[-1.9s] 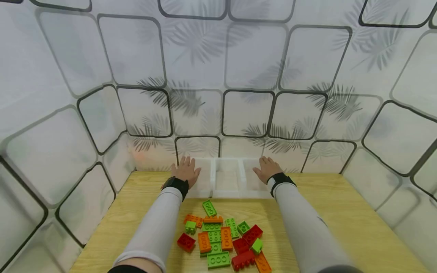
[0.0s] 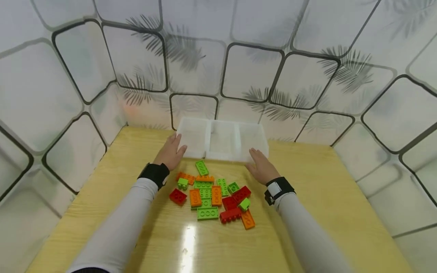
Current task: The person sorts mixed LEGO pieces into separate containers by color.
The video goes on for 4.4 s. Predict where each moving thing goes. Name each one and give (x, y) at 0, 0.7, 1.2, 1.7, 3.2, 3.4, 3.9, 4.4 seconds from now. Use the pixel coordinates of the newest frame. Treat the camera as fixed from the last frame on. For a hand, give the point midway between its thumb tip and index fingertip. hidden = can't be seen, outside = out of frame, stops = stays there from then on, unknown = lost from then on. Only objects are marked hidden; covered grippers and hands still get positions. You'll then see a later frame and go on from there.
small square green brick: (234, 187) (234, 187) (239, 182) hidden (250, 152) stops
right hand: (246, 157) (229, 187) (236, 184) (248, 149) (246, 153) (240, 161) (245, 195) (239, 194)

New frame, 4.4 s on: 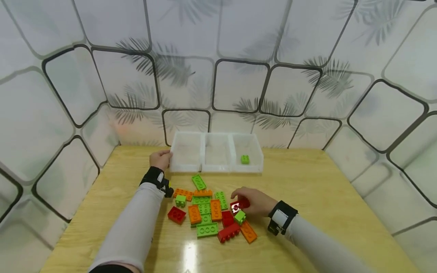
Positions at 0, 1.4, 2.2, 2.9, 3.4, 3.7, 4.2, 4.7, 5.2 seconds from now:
long red brick: (239, 206) hidden (211, 161) (215, 160) stops
green rectangular brick: (221, 199) (221, 199) (221, 199) (219, 195) (221, 196) hidden hidden hidden (238, 150)
right hand: (236, 204) (207, 154) (211, 166) (213, 198) (217, 196) (226, 185) (246, 162) (238, 153) (238, 147)

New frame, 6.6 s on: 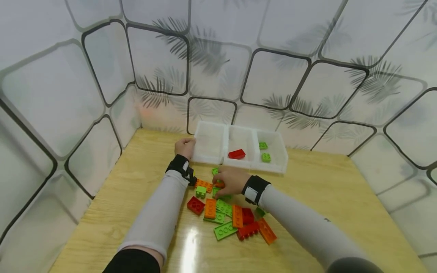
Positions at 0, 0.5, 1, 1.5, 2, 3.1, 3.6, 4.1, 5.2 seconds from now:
narrow orange brick: (219, 184) (222, 179) (212, 162) hidden hidden (209, 153) stops
flat green brick: (216, 171) (216, 171) (216, 171) (216, 171) (216, 171) (221, 181) (239, 180) hidden hidden
right hand: (214, 192) (215, 182) (207, 164) (200, 151) (198, 147) (220, 183) (236, 184) (255, 172) (262, 145)

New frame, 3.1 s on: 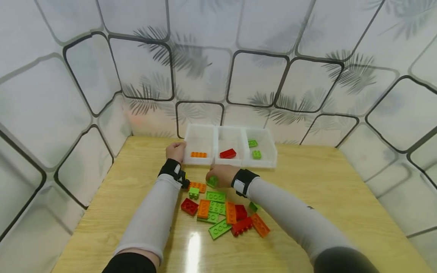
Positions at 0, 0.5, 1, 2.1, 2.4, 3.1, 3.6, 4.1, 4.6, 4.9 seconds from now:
flat green brick: (212, 181) (231, 179) hidden hidden hidden (254, 149) stops
small lime green cube brick: (253, 207) (253, 207) (253, 207) (253, 207) (253, 207) (253, 207) (258, 196) (261, 190) hidden hidden
right hand: (211, 183) (227, 183) (245, 170) (251, 143) (252, 142) (249, 190) (253, 200) (254, 192) (254, 156) (249, 146)

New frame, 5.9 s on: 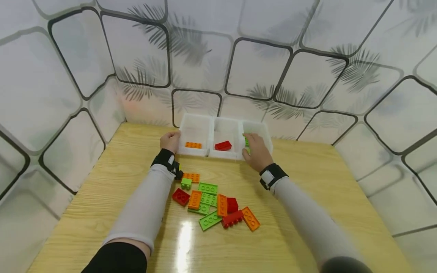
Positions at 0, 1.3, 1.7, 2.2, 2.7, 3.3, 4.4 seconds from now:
square red brick: (232, 205) (233, 187) hidden hidden hidden hidden (226, 143)
green eight-stud brick: (208, 188) (208, 188) (208, 188) (208, 188) (208, 188) (208, 188) (224, 180)
right hand: (242, 144) (234, 190) (228, 169) (218, 144) (216, 137) (216, 139) (223, 182)

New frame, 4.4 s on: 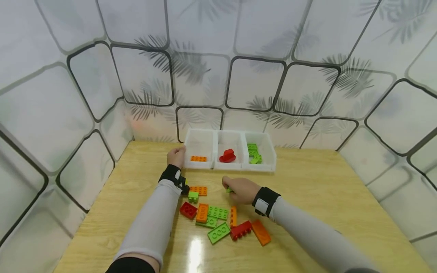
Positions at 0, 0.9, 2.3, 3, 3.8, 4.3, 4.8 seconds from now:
green eight-stud brick: (229, 190) hidden hidden (259, 157) stops
flat orange rectangular brick: (234, 217) (234, 217) (234, 217) (234, 211) (243, 209) (233, 190) hidden
right hand: (227, 192) (254, 161) (250, 149) (226, 209) (232, 204) (224, 194) (197, 170)

